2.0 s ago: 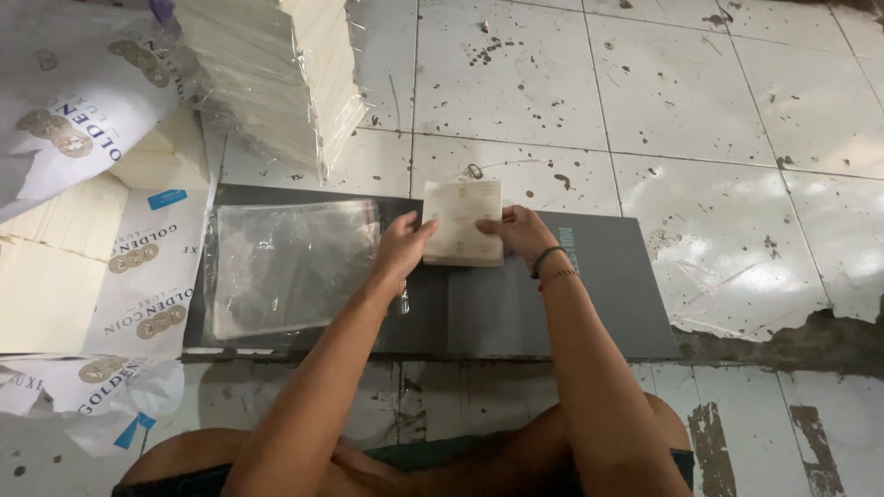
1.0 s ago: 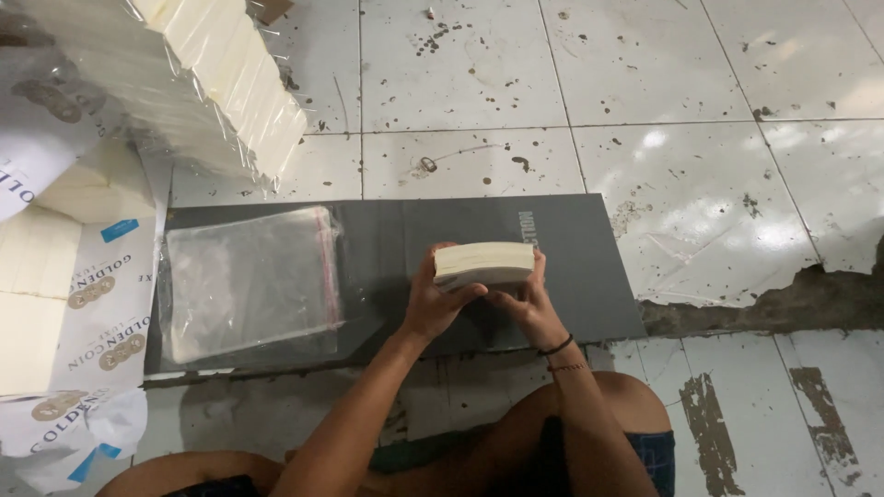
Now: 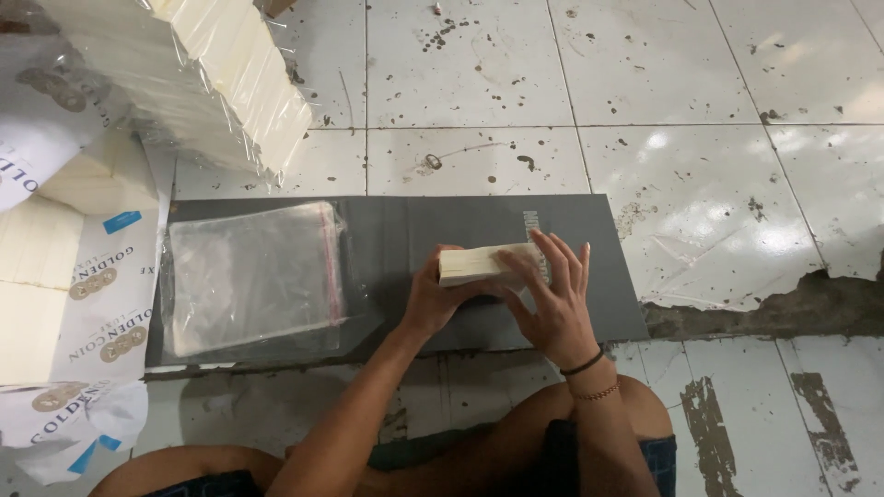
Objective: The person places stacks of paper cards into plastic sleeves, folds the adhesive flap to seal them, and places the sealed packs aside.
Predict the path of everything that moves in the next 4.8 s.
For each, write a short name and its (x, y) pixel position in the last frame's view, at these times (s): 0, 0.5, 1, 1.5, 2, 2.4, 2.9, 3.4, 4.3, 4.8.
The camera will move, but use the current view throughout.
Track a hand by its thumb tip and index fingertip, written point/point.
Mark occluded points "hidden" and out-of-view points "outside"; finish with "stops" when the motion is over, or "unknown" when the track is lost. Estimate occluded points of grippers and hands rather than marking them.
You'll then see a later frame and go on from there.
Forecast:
loose cream paper cards: hidden hidden hidden hidden hidden (486, 348) (486, 348) (486, 348) (486, 348) (406, 437)
left hand: (491, 281)/(468, 253) (495, 285)/(472, 252) (442, 256)/(479, 244) (439, 246)/(477, 242) (448, 250)/(477, 259) (452, 251)/(480, 260) (500, 283)/(476, 257) stops
right hand: (503, 290)/(501, 255) (516, 291)/(509, 276) (509, 294)/(519, 279) (522, 298)/(525, 286) (510, 287)/(502, 270) (505, 280)/(540, 219) (502, 283)/(523, 229) (498, 282)/(514, 251) (486, 383)/(502, 387) (461, 438)/(444, 395)

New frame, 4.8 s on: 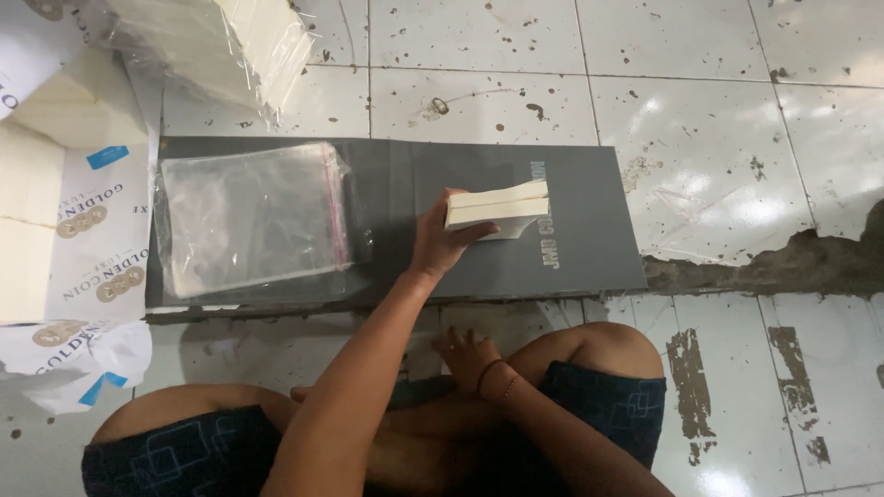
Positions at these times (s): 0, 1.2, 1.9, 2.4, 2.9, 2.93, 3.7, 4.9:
stack of cream paper cards: (497, 210) (480, 205) (476, 215) (478, 221) (496, 196) (495, 196) (496, 210) (497, 205)
loose cream paper cards: (439, 351) (580, 257) (586, 146) (510, 208) hidden hidden hidden hidden
left hand: (501, 227)/(473, 201) (495, 196)/(467, 196) (456, 168)/(452, 200) (494, 209)/(463, 194) (496, 218)/(469, 171) (495, 217)/(468, 171) (504, 227)/(478, 193) (502, 208)/(472, 181)
right hand: (456, 382)/(440, 343) (593, 262)/(596, 254) (588, 205)/(580, 192) (522, 205)/(530, 195) (500, 226)/(528, 173) (499, 227)/(528, 172) (500, 235)/(519, 194) (496, 233)/(514, 183)

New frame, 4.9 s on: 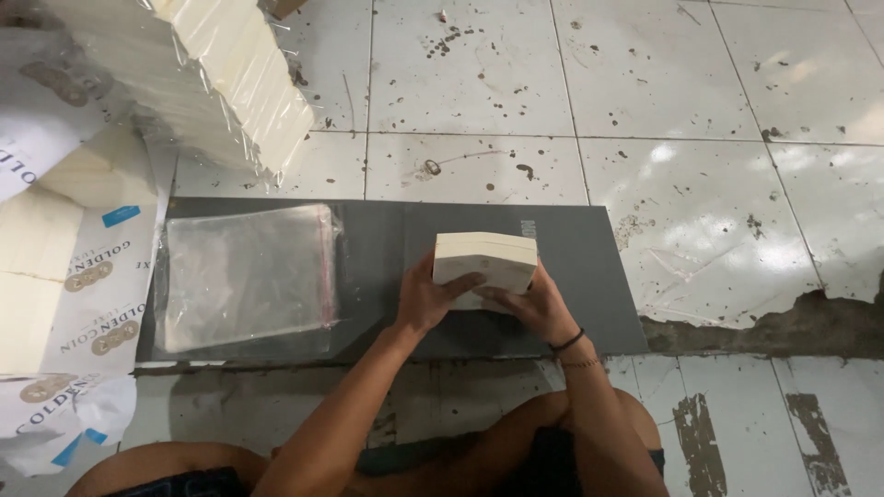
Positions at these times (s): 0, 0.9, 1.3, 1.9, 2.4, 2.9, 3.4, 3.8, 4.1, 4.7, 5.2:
stack of cream paper cards: (485, 265) (366, 296) (353, 305) (452, 292) (443, 295) (370, 328) (364, 346) (383, 336) (384, 342) (387, 315) (432, 314)
clear plastic sleeve: (250, 277) (250, 277) (250, 277) (257, 273) (272, 270) (298, 266) (312, 266) (312, 274) (314, 273) (314, 273) (320, 261)
left hand: (487, 270)/(461, 241) (316, 305)/(322, 279) (303, 320)/(312, 301) (313, 290)/(295, 268) (327, 298)/(319, 300) (325, 291)/(326, 281) (318, 294)/(321, 278) (332, 315)/(332, 298) (346, 328)/(349, 307) (330, 323)/(333, 283) (344, 296)/(344, 282)
right hand: (483, 293)/(502, 244) (425, 323)/(411, 288) (383, 329)/(391, 292) (477, 314)/(478, 289) (465, 311)/(471, 285) (395, 335)/(397, 307) (390, 341)/(392, 315) (413, 340)/(413, 320) (411, 346)/(412, 319) (408, 320)/(417, 312) (457, 323)/(454, 306)

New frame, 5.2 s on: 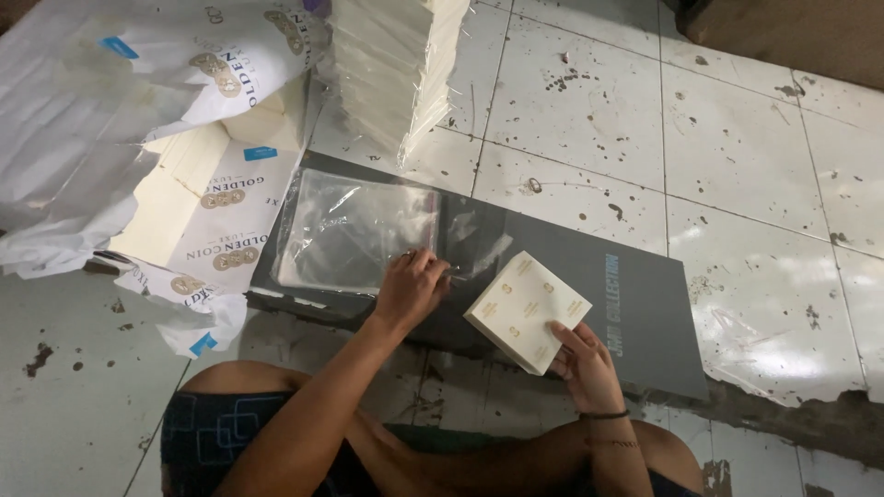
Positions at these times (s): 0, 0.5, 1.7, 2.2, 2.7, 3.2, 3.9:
stack of cream paper cards: (529, 312) (520, 312) (479, 304) (479, 298) (473, 289) (462, 281) (466, 282)
clear plastic sleeve: (421, 240) (410, 239) (399, 243) (383, 240) (378, 238) (400, 245) (401, 233)
left hand: (443, 276)/(446, 264) (422, 286)/(430, 287) (428, 289)/(431, 286) (420, 283)/(419, 280) (434, 288)/(426, 282) (417, 270)/(342, 254) (424, 274)/(361, 237)
right hand: (555, 325)/(549, 310) (548, 326)/(539, 314) (504, 306)/(506, 314) (500, 307)/(499, 312) (485, 300)/(486, 302) (476, 299)/(482, 293) (487, 312)/(491, 291)

